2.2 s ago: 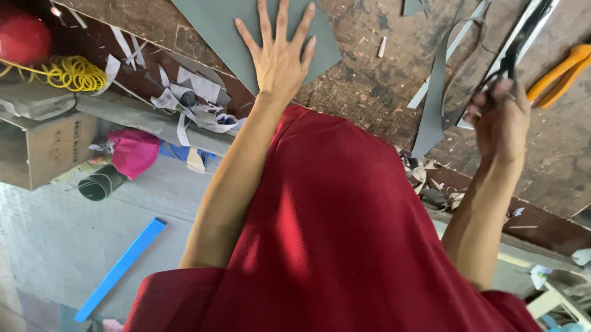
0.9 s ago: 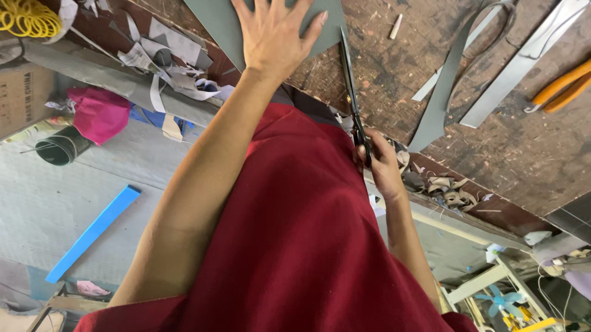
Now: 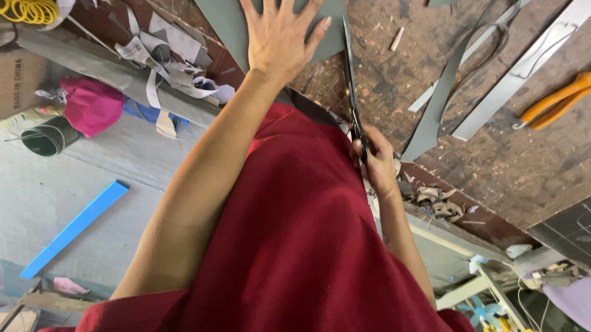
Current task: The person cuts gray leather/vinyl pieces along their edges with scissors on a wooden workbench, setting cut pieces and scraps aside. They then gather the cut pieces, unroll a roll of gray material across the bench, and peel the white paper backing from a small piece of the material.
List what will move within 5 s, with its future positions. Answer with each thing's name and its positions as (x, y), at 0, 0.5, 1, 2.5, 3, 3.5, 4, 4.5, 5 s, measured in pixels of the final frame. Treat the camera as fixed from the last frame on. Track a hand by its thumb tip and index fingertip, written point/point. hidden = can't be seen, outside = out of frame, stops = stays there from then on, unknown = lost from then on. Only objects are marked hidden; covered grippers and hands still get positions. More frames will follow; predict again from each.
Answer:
black tailor scissors: (353, 100) (350, 90) (346, 72) (331, 5) outside outside outside outside outside
rectangular gray vinyl panel: (270, 23) (266, 9) (266, 10) (269, 6) (267, 0) outside outside outside outside
left hand: (326, 21)/outside (323, 14)/outside (319, 10)/outside outside unknown
right hand: (355, 143)/(352, 130) (356, 135)/(355, 122) (359, 123)/(357, 110) (362, 94)/(359, 81) (360, 83)/(357, 69) (359, 67)/(356, 55) (355, 48)/(352, 38) (348, 34)/(344, 23) (344, 28)/(341, 16)

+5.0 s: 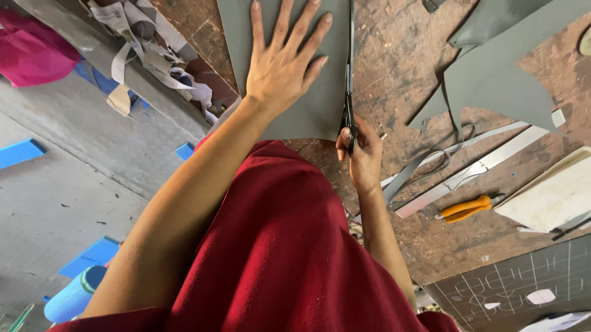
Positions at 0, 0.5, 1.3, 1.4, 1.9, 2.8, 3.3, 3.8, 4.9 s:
black tailor scissors: (350, 85) (346, 79) (419, 172) (418, 179) (422, 201) stops
rectangular gray vinyl panel: (288, 66) (287, 64) (296, 131) (296, 131) (296, 131) outside outside stops
small white chalk stick: (384, 136) (384, 136) (384, 136) (384, 136) (384, 136) (369, 120) (291, 106) (288, 98) (284, 114)
left hand: (322, 59)/(326, 18) (322, 60)/(325, 20) (301, 325)/outside outside (249, 297)/(332, 322) (268, 103)/(328, 83) (267, 100)/(330, 87) (264, 100)/(331, 87) (261, 95)/(332, 84)
right hand: (344, 128)/(343, 112) (344, 126)/(344, 110) (386, 168)/(406, 161) (384, 170)/(404, 162) (363, 145)/(371, 149) (373, 117)/(368, 117) (288, 111)/(295, 105) (288, 109)/(292, 105) (283, 121)/(292, 114)

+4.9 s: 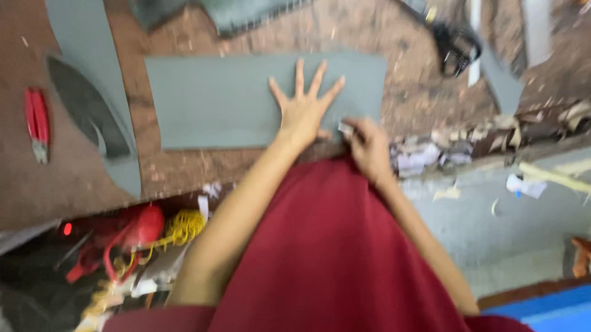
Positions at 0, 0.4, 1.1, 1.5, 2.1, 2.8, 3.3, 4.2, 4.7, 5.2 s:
rectangular gray vinyl panel: (263, 100) (263, 100) (263, 100) (263, 100) (270, 101) (244, 76) (337, 108) outside hidden hidden
small white chalk stick: (344, 128) (343, 133) (343, 131) (393, 130) hidden hidden hidden outside (364, 38) (385, 25)
dark notched leather pattern piece: (231, 11) (231, 11) (231, 11) (231, 11) (231, 11) (231, 11) (231, 11) (231, 11) (231, 11) outside
left hand: (325, 138)/(343, 79) (324, 144)/(344, 81) (326, 144)/(345, 80) (327, 146)/(343, 82) (308, 120)/(254, 84) (221, 92)/(232, 50) (311, 82)/(338, 74) (345, 66)/(332, 48) (284, 36)/(266, 14) outside
right hand: (350, 131)/(348, 121) (346, 138)/(347, 134) (343, 136)/(345, 134) (392, 130)/(394, 131) (388, 103)/(383, 99) (348, 88)/(344, 71) (336, 105)/(350, 58) outside (353, 61)/(350, 43) (367, 40)/(371, 22)

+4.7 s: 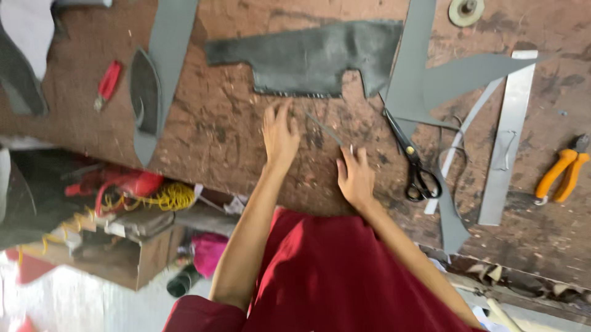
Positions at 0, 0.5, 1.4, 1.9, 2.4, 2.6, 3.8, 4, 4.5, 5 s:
small white chalk stick: (352, 148) (373, 148) hidden hidden hidden hidden hidden hidden outside (464, 178)
dark notched leather pattern piece: (309, 57) (304, 54) (94, 160) outside hidden hidden hidden hidden hidden hidden
forked gray vinyl offcut: (420, 81) (420, 81) (444, 105) (310, 116) (294, 133) (297, 143) (410, 209) (437, 261) hidden hidden
long narrow pale vinyl strip: (460, 138) (460, 138) (460, 138) (460, 138) (460, 138) (460, 138) (460, 138) (460, 138) (447, 153) (318, 224)
left hand: (295, 118)/(288, 99) (320, 87)/(303, 46) (79, 183)/(73, 180) outside unknown
right hand: (339, 159)/(342, 146) (357, 149)/(365, 139) (442, 110)/(465, 109) (321, 123)/(327, 111) (305, 149)/(314, 139) (309, 156)/(315, 152) (423, 235)/(438, 229) (445, 285)/(457, 282) (479, 321)/(478, 324) (440, 186)/(454, 174)

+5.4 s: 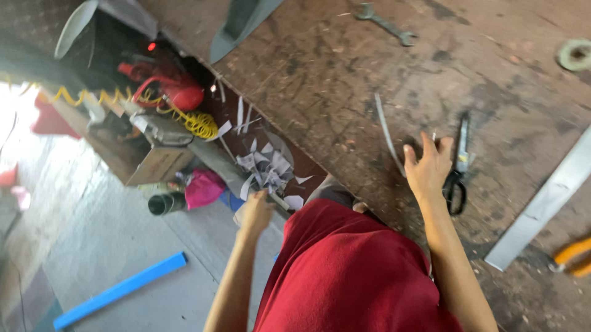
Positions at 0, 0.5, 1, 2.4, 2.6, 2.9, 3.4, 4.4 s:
small white chalk stick: (434, 136) (389, 92) (349, 53) hidden hidden hidden hidden hidden
thin vinyl sliver: (386, 134) (407, 96) (404, 107) stops
dark leaf-shaped leather piece: (240, 17) (240, 17) (275, 20) outside outside outside outside hidden
long gray vinyl piece with white backing: (259, 11) (259, 11) (259, 11) outside outside outside outside hidden
bundle of gray and cream leather pieces: outside outside outside outside outside outside outside (347, 10)
left hand: (274, 204)/(268, 187) (238, 49)/(229, 27) (274, 13)/outside outside outside outside outside outside
right hand: (405, 147)/(421, 134) (410, 121)/(414, 120) (335, 61)/(340, 56) outside outside outside outside (352, 20)/(358, 19)

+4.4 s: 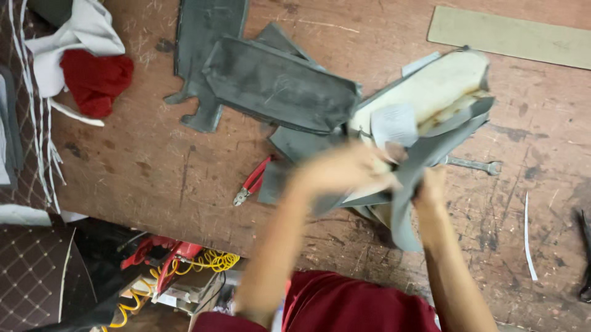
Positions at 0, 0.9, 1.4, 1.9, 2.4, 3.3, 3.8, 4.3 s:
bundle of gray and cream leather pieces: (397, 148) (378, 161) (371, 144) (382, 169) (412, 183) (481, 202) (466, 198) (510, 235)
triangular gray vinyl scrap: hidden (213, 2) (213, 2) hidden hidden outside (212, 211) hidden
left hand: (380, 183)/(388, 184) (372, 189)/(376, 163) (325, 145)/(323, 125) (388, 206)/(388, 182) (351, 231)/(355, 222) (221, 34)/(216, 25) (192, 222)/(180, 208) (274, 219)/(271, 206)
right hand: (413, 159)/(412, 152) (415, 166)/(405, 161) (392, 158)/(407, 151) (415, 173)/(402, 166) (434, 200)/(447, 184) (488, 219)/(493, 213) (481, 222)/(497, 212) (556, 280)/(565, 264)

